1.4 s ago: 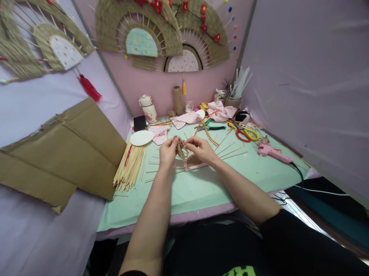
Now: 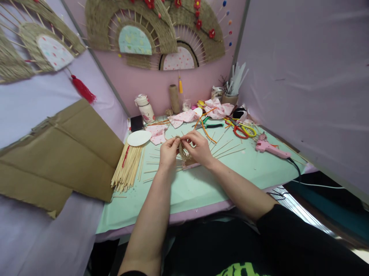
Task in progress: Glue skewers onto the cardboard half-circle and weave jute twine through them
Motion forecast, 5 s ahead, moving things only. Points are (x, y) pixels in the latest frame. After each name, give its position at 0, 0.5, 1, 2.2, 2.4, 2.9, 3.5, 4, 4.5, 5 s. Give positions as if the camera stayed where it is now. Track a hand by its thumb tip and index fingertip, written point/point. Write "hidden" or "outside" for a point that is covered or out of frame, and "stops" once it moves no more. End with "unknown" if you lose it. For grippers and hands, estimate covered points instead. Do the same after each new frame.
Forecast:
bundle of jute twine: (182, 150) (183, 148) (183, 149) (185, 150) (185, 150) (186, 152) (186, 156) (186, 158) (185, 158) (185, 149)
left hand: (181, 138)/(181, 138) (182, 138)/(182, 139) (181, 139)/(183, 137) (184, 138)/(185, 139) (185, 138)/(185, 139) (187, 140)/(186, 140) (190, 142)/(188, 145) (190, 142)/(191, 151) (192, 143)/(191, 151) (189, 140)/(189, 144)
right hand: (183, 140)/(180, 140) (183, 141)/(182, 139) (182, 142)/(186, 138) (184, 141)/(186, 136) (185, 142)/(185, 136) (186, 141)/(188, 135) (189, 140)/(184, 140) (188, 141)/(188, 145) (188, 142)/(187, 144) (188, 137)/(184, 138)

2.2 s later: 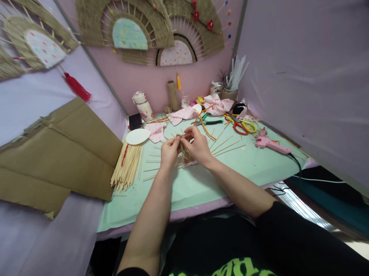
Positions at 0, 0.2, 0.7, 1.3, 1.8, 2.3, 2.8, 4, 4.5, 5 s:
bundle of jute twine: (184, 148) (184, 148) (185, 150) (185, 153) (185, 156) (184, 156) (184, 147) (183, 144) (156, 144) (145, 145)
left hand: (182, 135)/(183, 137) (183, 135)/(184, 136) (186, 137)/(185, 138) (188, 139)/(187, 142) (189, 140)/(190, 148) (191, 140)/(190, 148) (187, 138)/(188, 142) (183, 136)/(185, 142) (149, 130)/(154, 134) (132, 135)/(137, 140)
right hand: (182, 139)/(184, 133) (183, 139)/(184, 133) (185, 138)/(187, 133) (187, 138)/(183, 137) (187, 139)/(187, 142) (186, 139)/(186, 141) (187, 134)/(183, 135) (186, 135)/(187, 135) (176, 130)/(176, 125) (174, 142)/(170, 142)

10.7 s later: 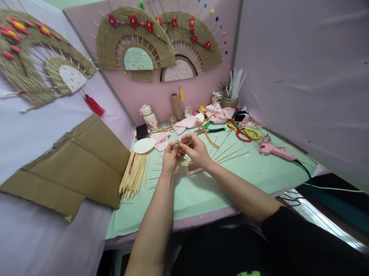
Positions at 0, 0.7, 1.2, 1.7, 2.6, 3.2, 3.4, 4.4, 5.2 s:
bundle of jute twine: (179, 153) (179, 148) (177, 146) (167, 140) (151, 144) (160, 145) (161, 145) (156, 147) (155, 147)
left hand: (179, 144)/(177, 148) (179, 144)/(179, 142) (176, 145)/(176, 142) (167, 141)/(168, 139) (150, 142)/(152, 142) (161, 143)/(165, 148) (161, 142)/(166, 143) (149, 142)/(152, 143) (146, 140)/(148, 142)
right hand: (180, 145)/(182, 141) (182, 142)/(186, 140) (178, 146)/(183, 141) (170, 140)/(171, 136) (151, 141)/(149, 140) (160, 144)/(155, 143) (159, 142)/(158, 144) (159, 140)/(151, 134) (157, 144)/(155, 146)

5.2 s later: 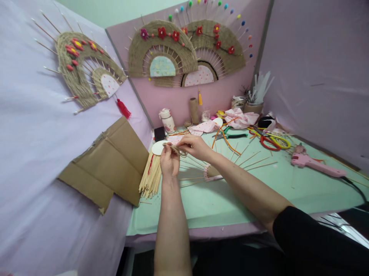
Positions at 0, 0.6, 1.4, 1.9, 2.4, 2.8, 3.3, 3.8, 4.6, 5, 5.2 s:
left hand: (168, 142)/(170, 144) (174, 147)/(177, 147) (179, 149)/(179, 145) (181, 148)/(180, 145) (183, 150)/(180, 145) (182, 149)/(181, 144) (175, 149)/(174, 146) (170, 149)/(169, 147) (166, 150)/(166, 150) (167, 148)/(167, 147) (167, 147)/(167, 146)
right hand: (178, 146)/(176, 148) (181, 152)/(180, 154) (183, 149)/(183, 151) (184, 148)/(184, 150) (182, 151)/(183, 153) (184, 151)/(185, 154) (183, 151)/(182, 154) (184, 154)/(181, 158) (183, 156)/(181, 152) (181, 150)/(182, 155) (182, 151)/(181, 155)

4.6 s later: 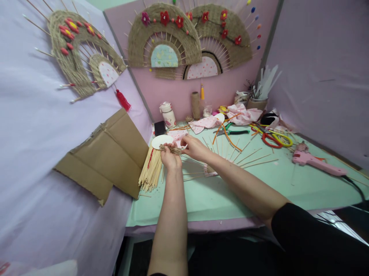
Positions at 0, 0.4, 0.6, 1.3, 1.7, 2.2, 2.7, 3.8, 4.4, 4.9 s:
left hand: (166, 144)/(166, 144) (167, 142)/(167, 141) (168, 141)/(168, 141) (172, 139)/(172, 139) (173, 140)/(173, 139) (173, 138)/(173, 139) (177, 138)/(176, 139) (166, 141)/(167, 142) (166, 140)/(168, 142) (161, 140)/(167, 146)
right hand: (183, 151)/(182, 147) (182, 144)/(182, 150) (182, 146)/(182, 149) (181, 144)/(181, 143) (185, 145)/(181, 140) (182, 145)/(181, 141) (183, 146)/(181, 141) (182, 149)/(183, 145) (180, 147)/(179, 145) (176, 152)/(177, 148)

